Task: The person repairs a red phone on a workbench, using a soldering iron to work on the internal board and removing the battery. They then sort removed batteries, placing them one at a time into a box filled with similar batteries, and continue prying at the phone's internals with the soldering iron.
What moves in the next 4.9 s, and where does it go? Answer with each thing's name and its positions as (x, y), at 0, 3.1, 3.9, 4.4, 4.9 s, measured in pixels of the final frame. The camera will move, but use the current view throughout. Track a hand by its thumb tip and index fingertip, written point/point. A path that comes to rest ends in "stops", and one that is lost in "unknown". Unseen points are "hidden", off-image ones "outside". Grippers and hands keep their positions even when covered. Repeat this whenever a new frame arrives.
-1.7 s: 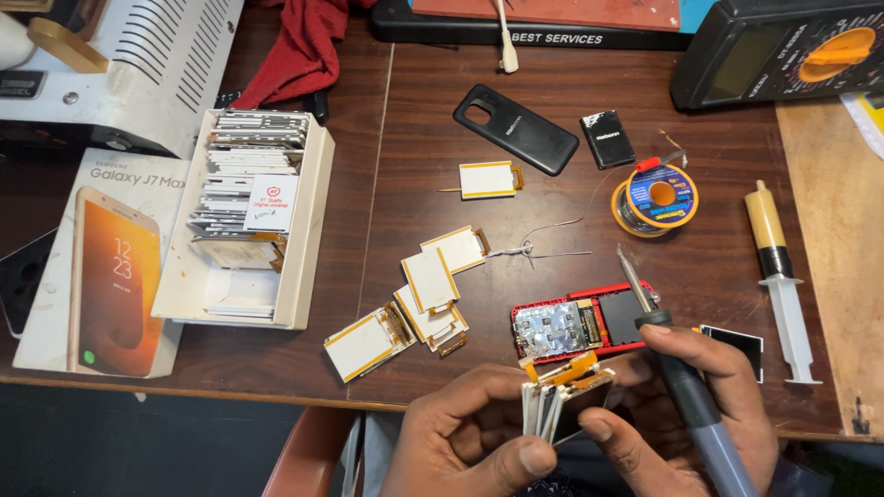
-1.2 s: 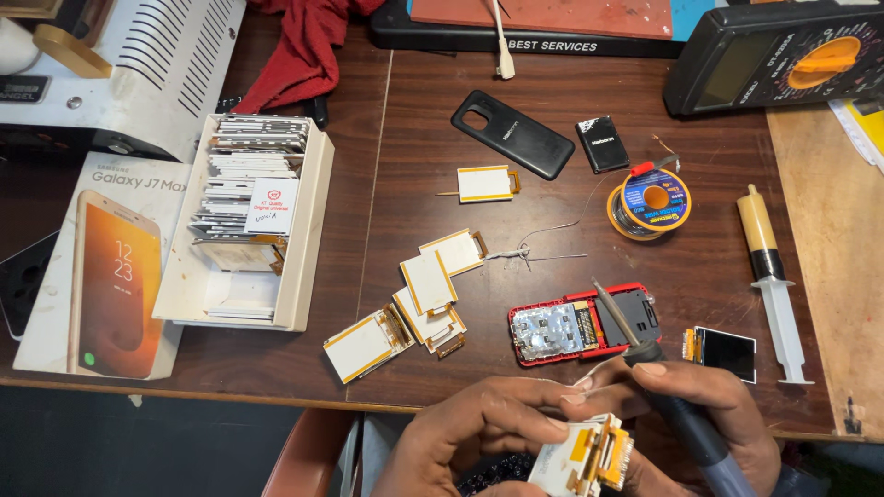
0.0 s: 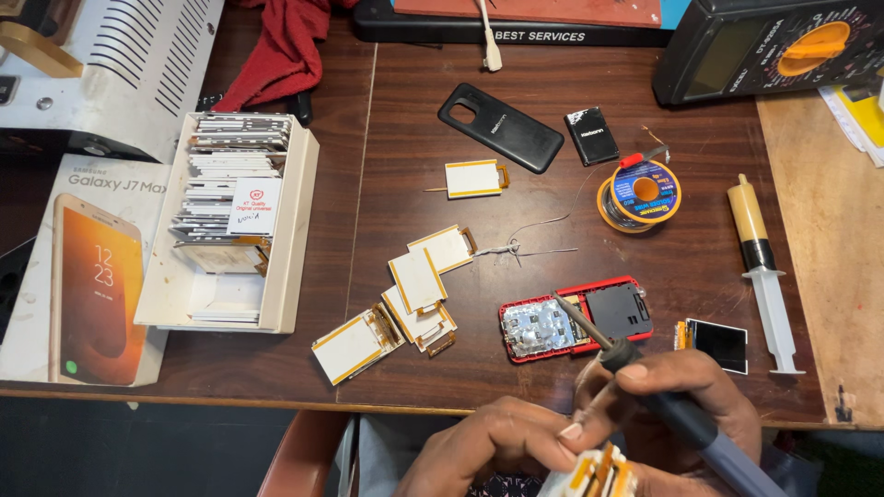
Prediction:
soldering iron: (649, 387) hidden (692, 385) (693, 382) (698, 382)
stack of small LCD screens: (591, 476) (207, 299) (557, 435) (549, 419) (561, 420)
left hand: (544, 483)/(553, 459) (193, 324)/(207, 317) (545, 484)/(531, 430) (521, 453)/(514, 423) (529, 452)/(524, 428)

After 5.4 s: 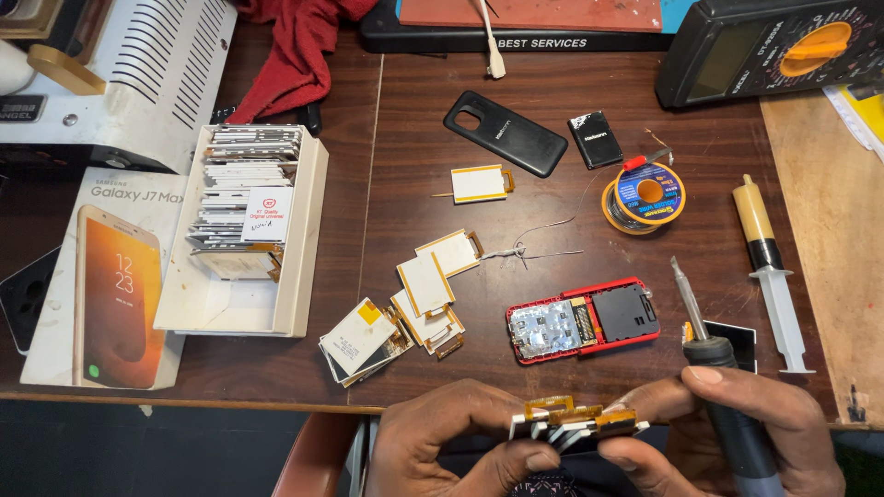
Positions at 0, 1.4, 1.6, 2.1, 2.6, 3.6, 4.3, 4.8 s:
soldering iron: (720, 380) (801, 334) (806, 332) (832, 331) (838, 334) (839, 336) (721, 370) (719, 377)
stack of small LCD screens: (573, 425) (691, 373) (693, 373) (709, 372) (712, 375) (705, 374) (603, 409) (582, 409)
white-backed LCD screen with orange edges: hidden (510, 364) (513, 361) (552, 406) (551, 427) (538, 327) (534, 338) (534, 338)
left hand: (546, 456)/(532, 426) (473, 360)/(509, 361) (477, 362)/(508, 354) (521, 422)/(529, 396) (540, 439)/(556, 447) (526, 366)/(523, 321) (581, 447)/(570, 381) (555, 439)/(544, 397)
right hand: (622, 437)/(696, 369) (717, 393)/(799, 345) (716, 391)/(798, 346) (734, 396)/(821, 352) (737, 395)/(825, 350) (730, 395)/(822, 351) (628, 433)/(706, 363) (620, 421)/(703, 354)

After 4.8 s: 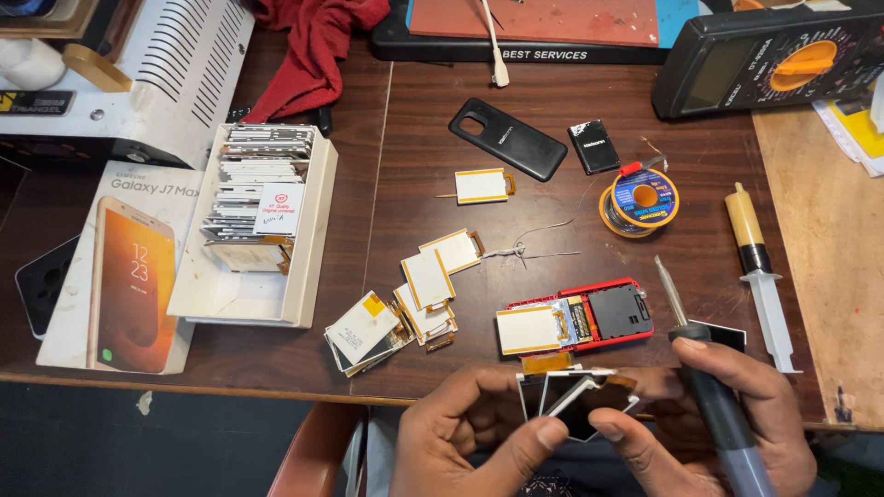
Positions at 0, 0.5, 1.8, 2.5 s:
soldering iron: (703, 366) (812, 329) (732, 384) (728, 414)
stack of small LCD screens: (573, 396) (548, 375) (587, 414) (605, 460)
left hand: (547, 423)/(537, 384) (522, 385)/(525, 371) (550, 407)/(558, 401) (574, 461)/(581, 472)
right hand: (610, 408)/(689, 344) (678, 369)/(797, 293) (643, 447)/(698, 370) (661, 437)/(652, 390)

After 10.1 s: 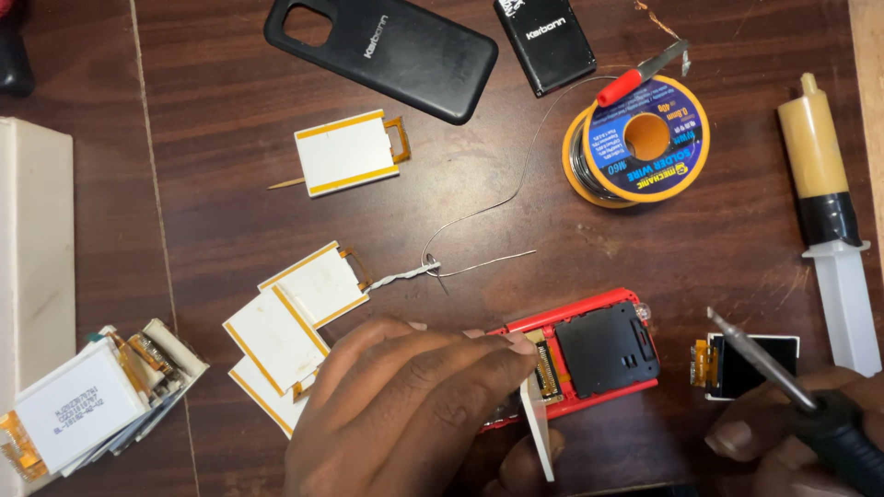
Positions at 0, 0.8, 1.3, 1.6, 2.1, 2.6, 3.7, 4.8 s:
soldering iron: (836, 428) (706, 443) (683, 431) (686, 428) (663, 430) (656, 432) stops
white-backed LCD screen with orange edges: (536, 421) (532, 397) (533, 387) (530, 397) (524, 407) (527, 408) stops
opened red phone: (555, 360) (551, 343) (553, 332) (555, 344) (556, 360) stops
left hand: (540, 425)/(518, 365) (511, 390)/(516, 340) (512, 371)/(515, 327) (514, 370)/(527, 323) (504, 423)/(507, 347) (515, 419)/(512, 348) (510, 416)/(512, 347) (526, 409)/(514, 340)
right hand: (778, 441)/(752, 425) (727, 424)/(710, 402) (719, 434)/(721, 421) (696, 415)/(704, 402) (633, 427)/(656, 385) (631, 424)/(651, 392) (639, 432)/(644, 388) (625, 424)/(646, 390)

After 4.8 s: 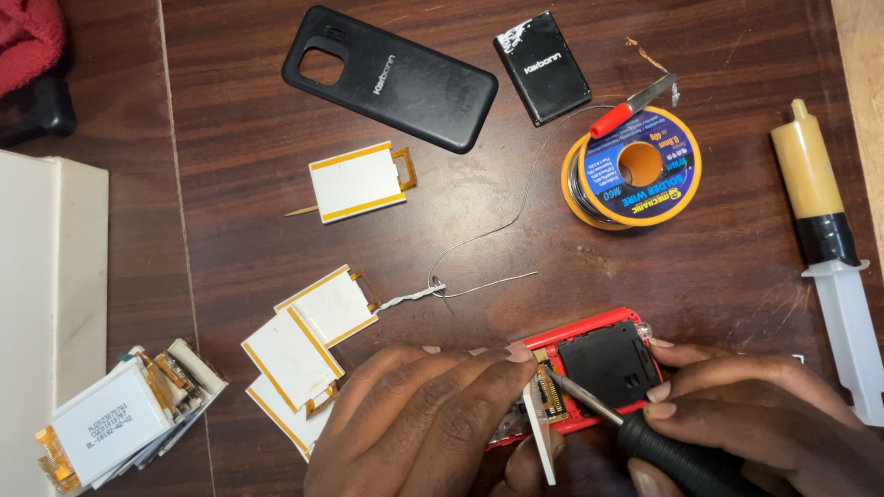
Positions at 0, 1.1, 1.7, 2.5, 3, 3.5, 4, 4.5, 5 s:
soldering iron: (660, 453) (664, 457) (665, 461) (668, 464) (670, 466) (673, 467) (676, 468) (671, 468) outside
white-backed LCD screen with orange edges: (539, 429) (541, 431) (541, 431) (541, 431) (544, 431) (545, 431) (545, 432) (545, 432) (549, 459)
opened red phone: (562, 377) (563, 377) (564, 377) (564, 378) (565, 377) (567, 377) (567, 376) (566, 377) (569, 410)
left hand: (531, 430)/(517, 362) (523, 420)/(522, 353) (512, 425)/(524, 358) (531, 426)/(521, 363) (521, 423)/(523, 361) (525, 419)/(525, 357) (517, 429)/(520, 363) (522, 433)/(522, 368) (528, 474)/(521, 400)
right hand: (634, 446)/(654, 411) (644, 453)/(661, 418) (645, 454)/(662, 416) (659, 457)/(648, 419) (669, 474)/(665, 422) (679, 474)/(661, 433) (695, 463)/(675, 429) (663, 475)/(664, 424) (654, 482)/(678, 446)

